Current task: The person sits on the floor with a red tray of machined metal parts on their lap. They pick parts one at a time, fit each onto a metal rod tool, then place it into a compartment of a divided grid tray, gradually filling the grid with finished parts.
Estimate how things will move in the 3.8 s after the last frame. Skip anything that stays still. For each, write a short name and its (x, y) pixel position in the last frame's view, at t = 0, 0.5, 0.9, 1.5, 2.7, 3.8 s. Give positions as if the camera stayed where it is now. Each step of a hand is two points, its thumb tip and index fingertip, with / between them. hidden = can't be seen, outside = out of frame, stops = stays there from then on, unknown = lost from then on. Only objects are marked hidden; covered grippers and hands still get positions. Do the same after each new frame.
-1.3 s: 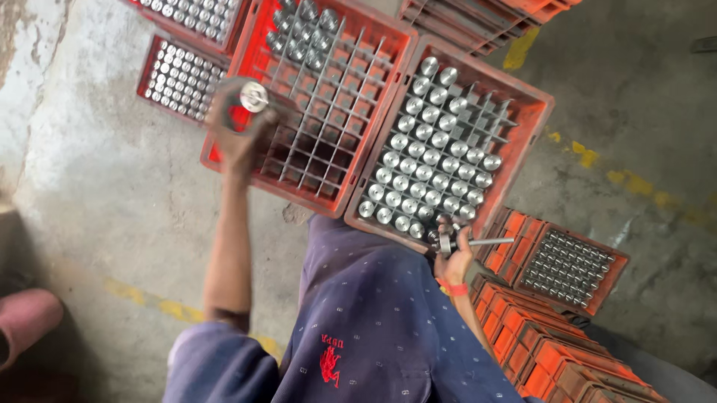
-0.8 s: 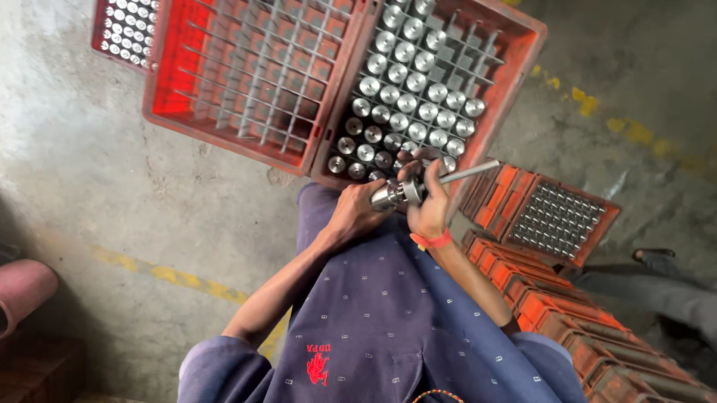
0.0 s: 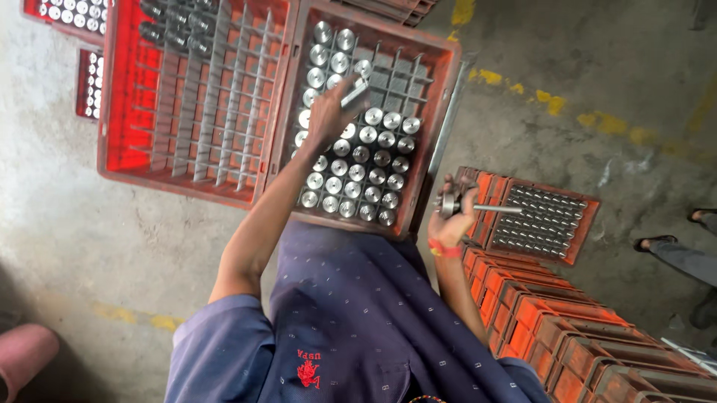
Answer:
metal rod tool with round head: (468, 206) (444, 217) (437, 222) (401, 216) (457, 201) (433, 227)
cylindrical machined metal part: (354, 93) (369, 46) stops
cylindrical machined metal part: (201, 47) (201, 47) (207, 46) (248, 142) (373, 100) (395, 98)
cylindrical machined metal part: (177, 39) (177, 39) (177, 39) (177, 39) (177, 39) (161, 55)
left hand: (369, 103)/(359, 71) (317, 81)/(311, 62) (227, 60)/(193, 25) (275, 152)/(278, 155) (370, 111)/(372, 88) (182, 68)/(148, 47)
right hand: (479, 189)/(465, 181) (450, 200)/(437, 195) (442, 205)/(430, 200) (403, 199)/(392, 195) (467, 184)/(456, 177) (439, 207)/(426, 203)

